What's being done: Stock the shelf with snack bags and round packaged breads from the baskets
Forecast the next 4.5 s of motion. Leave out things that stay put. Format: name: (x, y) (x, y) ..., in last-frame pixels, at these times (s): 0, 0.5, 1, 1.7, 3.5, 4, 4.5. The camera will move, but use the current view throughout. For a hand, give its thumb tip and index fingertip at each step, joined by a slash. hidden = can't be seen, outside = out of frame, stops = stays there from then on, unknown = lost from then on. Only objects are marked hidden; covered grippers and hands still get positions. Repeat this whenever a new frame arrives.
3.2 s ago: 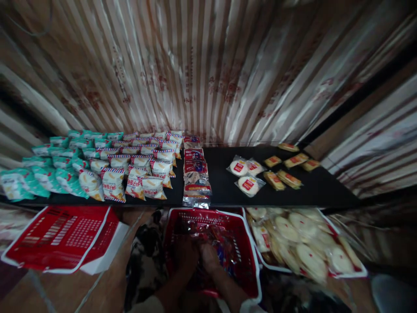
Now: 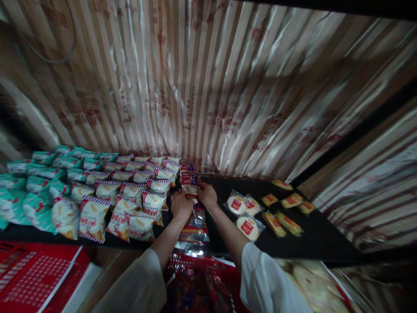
left hand: (188, 197)/(186, 193) (189, 200)/(187, 191) (189, 203)/(186, 194) outside/(197, 310) outside/(186, 306) outside outside
right hand: (200, 188)/(198, 185) (192, 188)/(191, 185) (187, 191)/(186, 189) (230, 261)/(224, 254) outside outside outside

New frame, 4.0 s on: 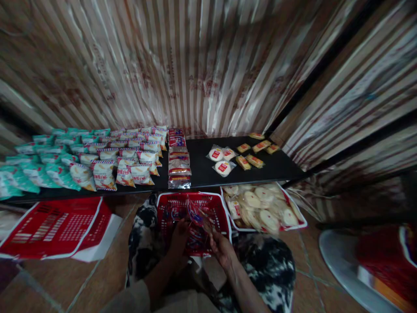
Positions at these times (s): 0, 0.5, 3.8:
red and silver foil snack packet: (197, 224) (200, 222) (175, 135)
left hand: (192, 228)/(187, 218) (199, 230)/(197, 220) (179, 141)/(181, 138)
right hand: (211, 233)/(214, 232) (204, 239)/(204, 241) (181, 139)/(181, 137)

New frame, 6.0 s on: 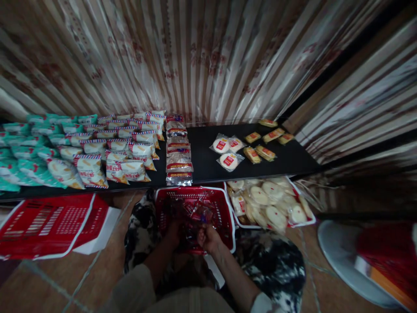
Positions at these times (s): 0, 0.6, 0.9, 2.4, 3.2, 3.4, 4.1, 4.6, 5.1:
red and silver foil snack packet: (194, 223) (201, 215) (213, 206) (177, 130) stops
left hand: (187, 218)/(187, 216) (198, 223)/(196, 219) (208, 215)/(202, 214) (176, 139)/(176, 136) (177, 141)/(175, 136) (180, 142)/(181, 136) (192, 230)/(198, 223) (195, 228)/(197, 227) (202, 217)/(204, 219)
right hand: (199, 223)/(204, 228) (218, 229)/(213, 229) (221, 227)/(216, 221) (186, 134)/(186, 131) (187, 136)/(184, 132) (193, 139)/(191, 135) (209, 221)/(205, 219) (208, 229)/(203, 226) (210, 227)/(207, 217)

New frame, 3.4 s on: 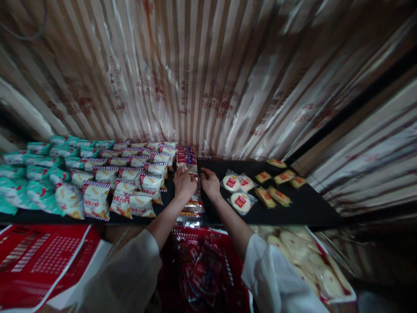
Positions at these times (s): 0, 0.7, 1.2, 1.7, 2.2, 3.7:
red and silver foil snack packet: hidden (205, 278) (205, 274) (211, 285) (238, 273) (189, 174)
left hand: (191, 178)/(191, 171) (197, 291)/(205, 281) (200, 287)/(202, 287) (211, 275)/(213, 277) (207, 263)/(204, 244) (182, 187)/(183, 181)
right hand: (203, 175)/(201, 170) (217, 279)/(212, 274) (215, 290)/(209, 284) (219, 289)/(215, 272) (236, 288)/(232, 279) (195, 180)/(197, 179)

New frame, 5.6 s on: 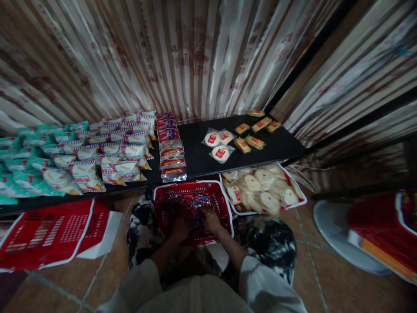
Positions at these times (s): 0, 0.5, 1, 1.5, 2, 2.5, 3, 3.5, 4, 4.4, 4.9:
red and silver foil snack packet: (195, 211) (196, 213) (196, 216) (203, 204) (196, 176) (172, 141) (170, 146) (168, 148) (167, 146) (163, 143) (163, 143)
left hand: (188, 222)/(191, 217) (189, 224)/(191, 220) (192, 211)/(194, 211) (186, 202)/(183, 193) (187, 194)/(183, 182) unknown
right hand: (203, 219)/(198, 209) (204, 225)/(198, 214) (202, 223)/(196, 216) (209, 215)/(208, 212) (203, 179)/(202, 175) (181, 138)/(179, 138) (179, 146)/(177, 149) (178, 149)/(177, 143) (178, 148)/(177, 140) (163, 140)/(161, 138) unknown

